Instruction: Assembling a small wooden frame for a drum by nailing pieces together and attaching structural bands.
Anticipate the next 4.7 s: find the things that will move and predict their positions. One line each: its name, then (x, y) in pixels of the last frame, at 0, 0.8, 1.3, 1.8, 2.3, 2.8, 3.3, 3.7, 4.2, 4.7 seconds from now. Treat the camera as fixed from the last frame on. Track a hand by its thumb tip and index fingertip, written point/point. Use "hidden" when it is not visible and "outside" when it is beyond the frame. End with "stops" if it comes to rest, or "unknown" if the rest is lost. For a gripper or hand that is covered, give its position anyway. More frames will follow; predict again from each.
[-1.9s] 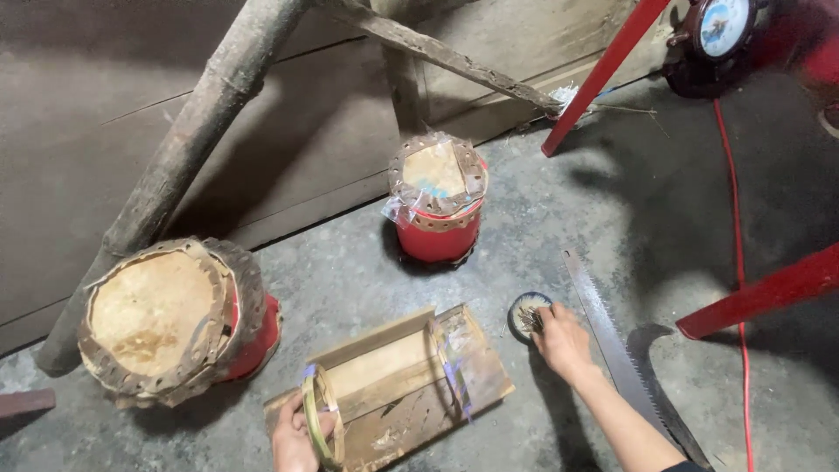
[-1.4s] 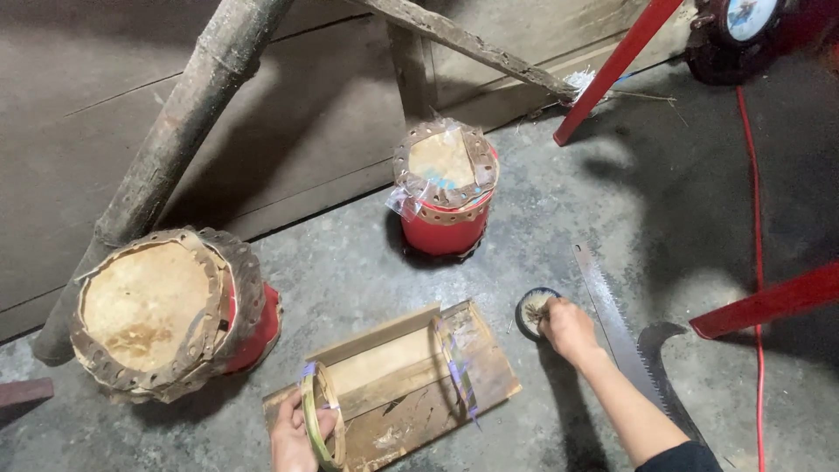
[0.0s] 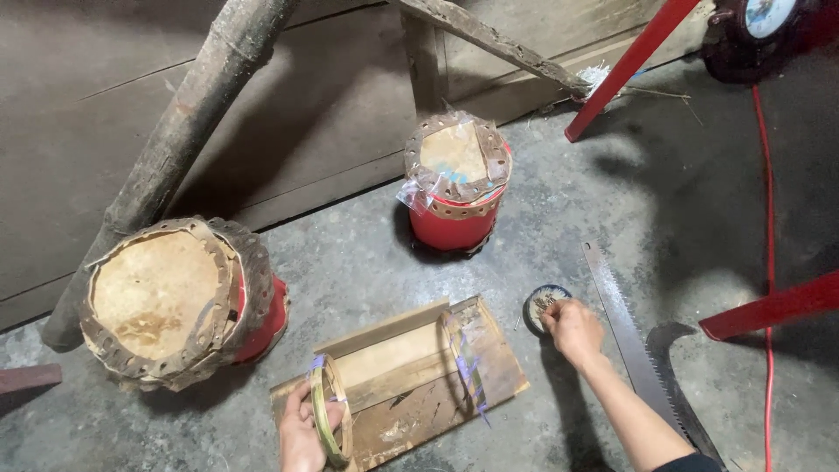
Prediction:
small metal nail: hidden hidden (538, 314) (538, 336) (541, 337) (445, 369) (340, 403) stops
left hand: (338, 409)/(309, 387) (342, 409)/(312, 383) (341, 408)/(313, 383) (342, 409)/(312, 381) (343, 409)/(315, 382) (343, 406)/(317, 386) (343, 410)/(321, 393) (341, 415)/(324, 398) (342, 420)/(330, 402) (344, 417)/(331, 402)
right hand: (541, 316)/(546, 322) (542, 315)/(545, 322) (545, 315)/(539, 312) (549, 343)/(541, 332) (549, 341)/(547, 335) outside (347, 407)/(346, 404) (337, 405)/(337, 402) (344, 405)/(341, 403) (343, 407)/(340, 411)

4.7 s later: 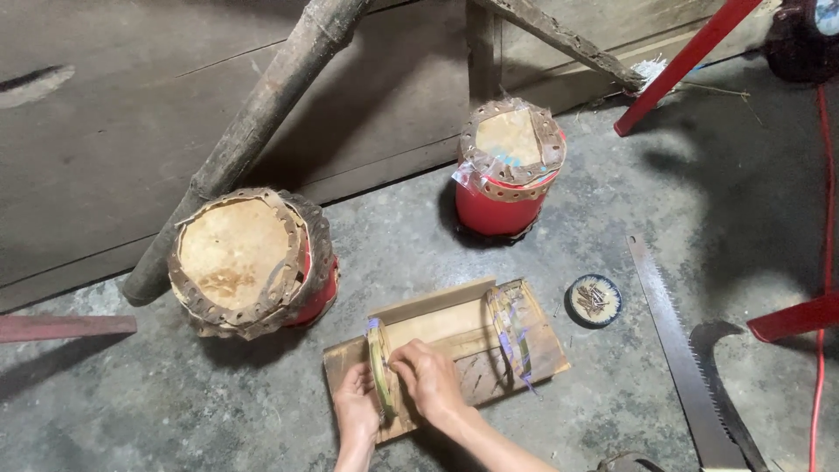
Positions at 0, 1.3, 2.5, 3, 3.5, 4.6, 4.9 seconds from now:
claw hammer: (629, 464) (629, 464) (629, 464) (550, 420) (486, 384) (438, 372) (439, 372)
left hand: (391, 380)/(379, 365) (388, 379)/(389, 372) (389, 371)/(383, 368) (364, 357)/(370, 365) (374, 360)/(377, 364) (389, 384)/(389, 378) (386, 382)/(385, 370)

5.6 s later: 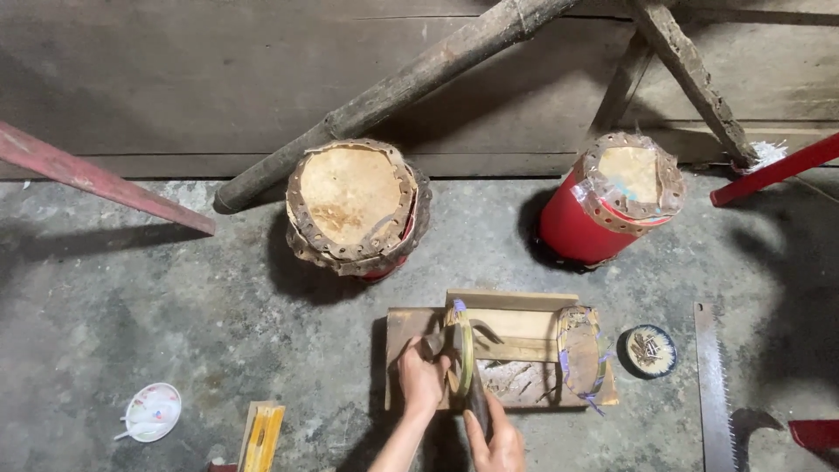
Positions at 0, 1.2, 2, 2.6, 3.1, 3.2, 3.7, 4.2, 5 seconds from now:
claw hammer: (472, 367) (472, 362) (475, 365) (474, 364) (475, 367) (476, 364) (475, 366) (475, 365) (506, 374)
left hand: (431, 351)/(442, 341) (446, 354)/(442, 343) (445, 354)/(446, 345) (442, 357)/(446, 352) (438, 352)/(448, 350) (452, 356)/(447, 350) (447, 358)/(447, 355) (443, 359)/(447, 348) (437, 347)/(451, 347)
right hand: (468, 413)/(478, 390) (472, 409)/(476, 387) (475, 411)/(484, 389) (475, 412)/(482, 388) (476, 416)/(483, 390) (479, 414)/(487, 389) (478, 416)/(487, 391) (478, 417)/(486, 392) (502, 425)/(516, 404)

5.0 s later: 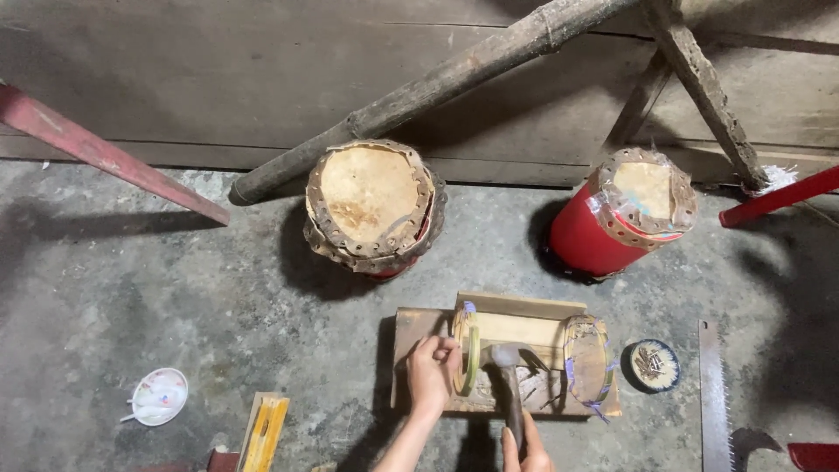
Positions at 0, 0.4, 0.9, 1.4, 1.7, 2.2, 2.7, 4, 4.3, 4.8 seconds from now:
claw hammer: (509, 380) (508, 380) (507, 378) (509, 377) (508, 377) (508, 369) (480, 373) (485, 367) (516, 396) hidden
right hand: (506, 430)/(519, 410) (509, 427)/(522, 405) (509, 427)/(522, 405) (509, 426)/(524, 406) (506, 426)/(519, 407) (502, 418)/(508, 400) (471, 418)/(480, 393) (479, 414)/(491, 388) (515, 444)/(527, 423) unknown

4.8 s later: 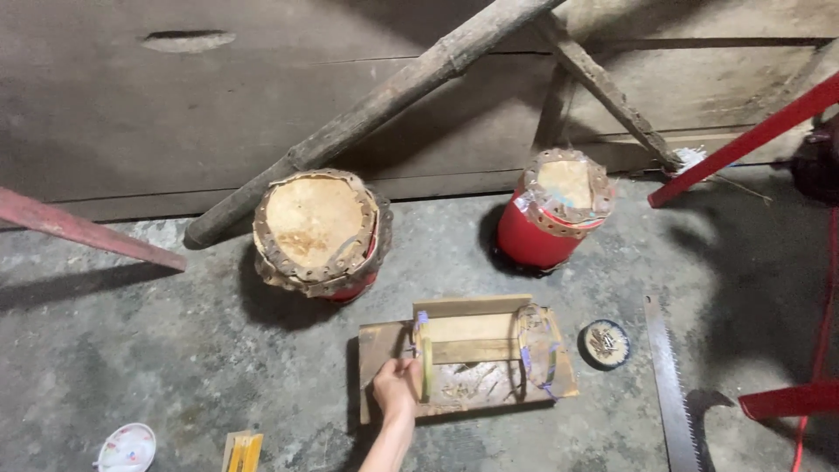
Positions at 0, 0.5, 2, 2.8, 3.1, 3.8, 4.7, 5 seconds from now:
wooden slat frame with bamboo hoops: (478, 336) (472, 334) (486, 341) stops
left hand: (415, 364)/(416, 364) (408, 362)/(410, 365) (413, 363)/(420, 360) (424, 365)/(429, 365) stops

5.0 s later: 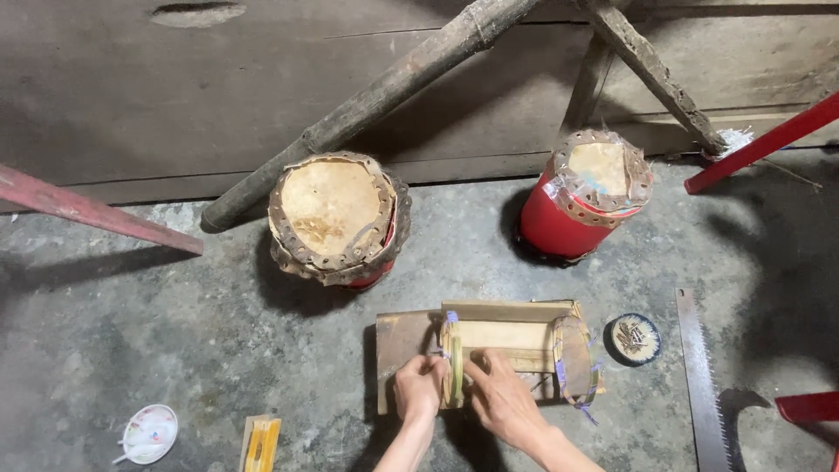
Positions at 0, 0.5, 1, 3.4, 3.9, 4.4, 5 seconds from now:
wooden slat frame with bamboo hoops: (511, 342) (512, 341) (506, 343) (489, 340) stops
left hand: (439, 367)/(447, 368) (443, 365)/(446, 363) (437, 361)/(439, 360) (436, 359)/(432, 355) (440, 360)/(432, 360) stops

